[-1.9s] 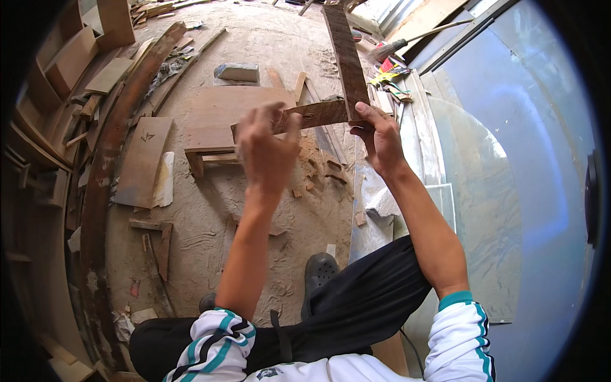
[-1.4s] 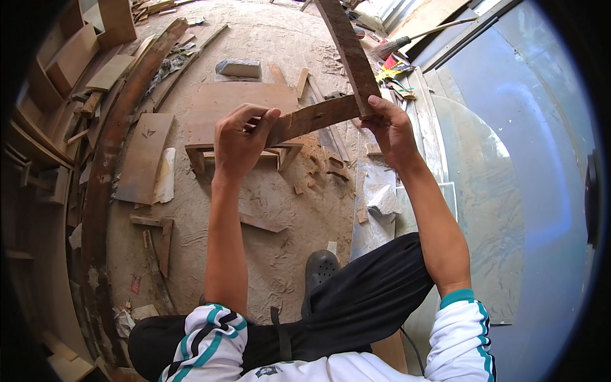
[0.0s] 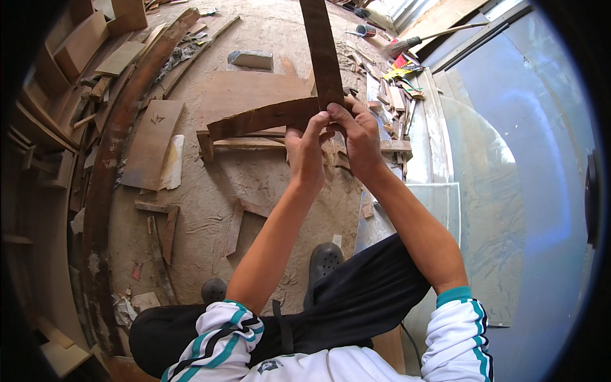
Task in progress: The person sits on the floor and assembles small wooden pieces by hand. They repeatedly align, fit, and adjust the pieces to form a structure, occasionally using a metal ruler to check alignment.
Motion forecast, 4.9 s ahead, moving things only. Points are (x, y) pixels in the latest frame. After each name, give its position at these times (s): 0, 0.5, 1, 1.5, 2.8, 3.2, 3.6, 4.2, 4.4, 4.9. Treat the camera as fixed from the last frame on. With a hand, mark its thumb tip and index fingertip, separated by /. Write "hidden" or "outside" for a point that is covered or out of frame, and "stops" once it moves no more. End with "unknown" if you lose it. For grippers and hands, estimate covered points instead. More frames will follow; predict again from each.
L-shaped wooden piece: (320, 98) (268, 115) (217, 131) (240, 122) (250, 208) (251, 210) (253, 216) stops
left hand: (320, 112)/(317, 110) (266, 121)/(266, 125) (204, 136)/(216, 134) (242, 135)/(220, 124) (248, 217)/(246, 219) (251, 219)/(242, 222) (253, 223)/(237, 227) (252, 226)/(236, 227) (251, 227)/(235, 227) (250, 228)/(230, 229)
right hand: (332, 105)/(326, 100) (287, 105)/(282, 123) (239, 124)/(234, 124) (249, 125)/(245, 125) (254, 217)/(255, 216) (255, 219)/(257, 220) stops

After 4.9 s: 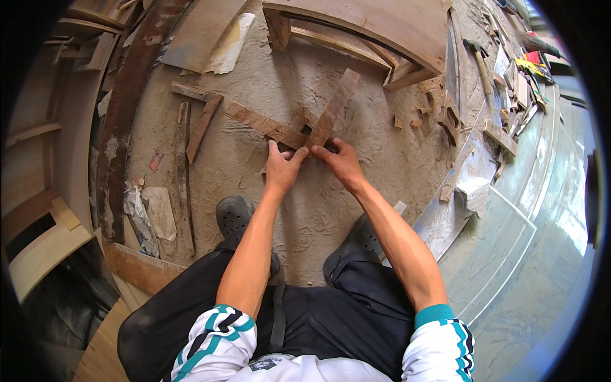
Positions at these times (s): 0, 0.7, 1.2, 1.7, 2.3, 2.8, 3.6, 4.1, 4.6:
L-shaped wooden piece: (311, 138) (312, 138) (311, 139) (311, 138) (244, 126) (208, 102) (204, 173) (239, 186) (251, 160)
left hand: (305, 148)/(280, 139) (306, 148)/(271, 140) (305, 149)/(273, 140) (304, 150)/(272, 141) (240, 131)/(215, 140) (189, 142)/(165, 131) (245, 174)/(228, 116) (235, 151)/(229, 119) (254, 183)/(267, 116)
right hand: (314, 147)/(317, 146) (313, 148)/(316, 144) (311, 148)/(315, 145) (312, 150)/(313, 144) (251, 133)/(253, 128) (214, 120)/(214, 96) (267, 175)/(241, 100) (271, 162)/(249, 148) (290, 172)/(272, 171)

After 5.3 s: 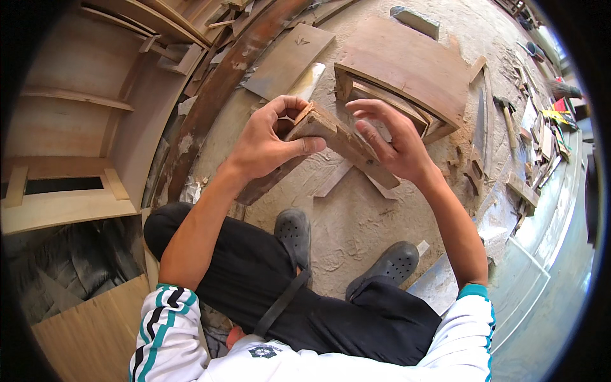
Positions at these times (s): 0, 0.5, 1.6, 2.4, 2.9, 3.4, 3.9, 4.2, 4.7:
L-shaped wooden piece: (320, 129) (317, 125) (315, 132) (323, 135) (325, 141) (327, 146) (328, 149) (325, 142) (322, 131)
left hand: (320, 146)/(311, 109) (327, 136)/(313, 108) (327, 138)/(317, 120) (331, 156)/(312, 113) (331, 167)/(318, 122) (332, 170)/(319, 125) (332, 169)/(322, 129) (329, 167)/(319, 125) (323, 135)/(311, 114)
right hand: (356, 130)/(352, 103) (333, 143)/(328, 115) (330, 146)/(329, 125) (341, 159)/(335, 117) (338, 164)/(334, 124) (333, 171)/(328, 129) (339, 172)/(330, 130) (332, 169)/(331, 132) (333, 155)/(341, 135)

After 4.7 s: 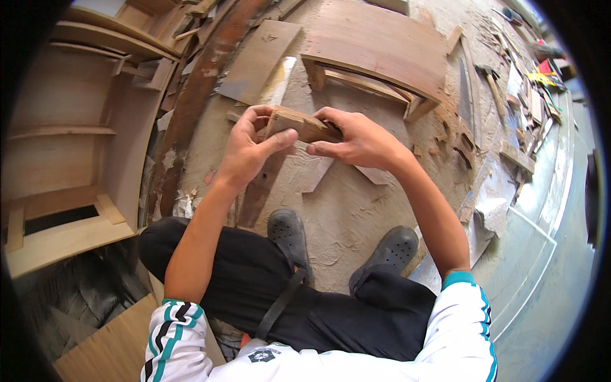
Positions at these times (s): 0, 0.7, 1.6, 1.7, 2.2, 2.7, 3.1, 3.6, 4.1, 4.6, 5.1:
L-shaped wooden piece: (293, 127) (329, 149) (370, 157) (370, 156) (363, 149) (354, 148) (319, 146) (341, 65) (335, 28) (317, 68) (349, 53)
long thin wooden strip: (474, 86) (474, 86) (474, 86) (474, 86) (474, 86) (474, 87) (498, 58) (443, 17) (457, 19) (446, 19) (423, 12)
small low wooden table: (378, 48) (378, 48) (378, 48) (378, 48) (378, 48) (378, 48) (378, 48) (378, 48) (378, 48) (365, 78) (364, 89)
left hand: (294, 132)/(281, 112) (328, 145)/(317, 136) (372, 153)/(364, 143) (370, 150)/(362, 140) (363, 144)/(352, 135) (351, 144)/(339, 138) (316, 142)/(310, 143) (341, 57)/(336, 58) (330, 19)/(323, 26) (307, 58)/(301, 61) (345, 45)/(331, 48)
right hand: (308, 151)/(316, 128) (342, 166)/(356, 160) (396, 170)/(407, 160) (416, 166)/(427, 160) (470, 155)/(473, 155) (465, 130)/(475, 128) (476, 103)/(484, 115) (429, 55)/(436, 67) (433, 62)/(439, 70) (425, 97)/(434, 107) (426, 85)/(438, 91)

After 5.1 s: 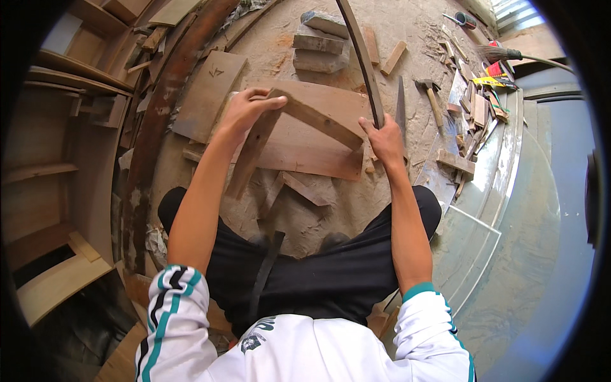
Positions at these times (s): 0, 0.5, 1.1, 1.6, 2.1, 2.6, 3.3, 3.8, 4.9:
L-shaped wooden piece: (288, 105) (301, 98) (300, 98) (308, 99) stops
long thin wooden strip: (362, 55) (334, 52) (325, 52) (335, 59) (336, 63) (327, 62) (330, 65) (331, 63) (329, 56)
left hand: (285, 102)/(273, 97) (299, 92)/(284, 90) (300, 94)/(284, 91) (305, 90)/(289, 84) (304, 90)/(291, 82) (296, 90)/(289, 79) (299, 98)/(288, 77) stops
right hand: (360, 123)/(372, 125) (339, 123)/(349, 117) (337, 125)/(345, 117) (339, 123)/(347, 117) (340, 125)/(348, 118) (336, 126)/(346, 119) (335, 126)/(342, 117) stops

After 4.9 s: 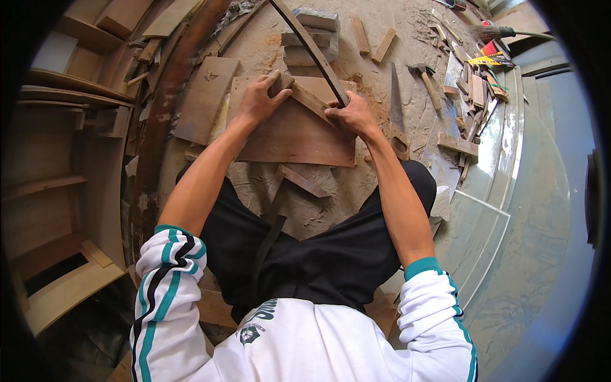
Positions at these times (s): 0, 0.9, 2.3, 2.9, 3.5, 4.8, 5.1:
L-shaped wooden piece: (296, 91) (292, 87) (295, 89) (291, 87) (283, 83) (290, 85) (290, 84)
long thin wooden strip: (312, 48) (306, 41) (315, 47) (282, 40) (276, 51) (301, 44) (297, 43)
left hand: (291, 91)/(277, 70) (282, 103)/(271, 78) (286, 98)/(280, 73) stops
right hand: (327, 112)/(333, 103) (327, 112)/(332, 105) (329, 111)/(335, 104) (301, 97)/(312, 85) (294, 96)/(303, 81) (301, 86)/(307, 80) (295, 81)/(306, 77)

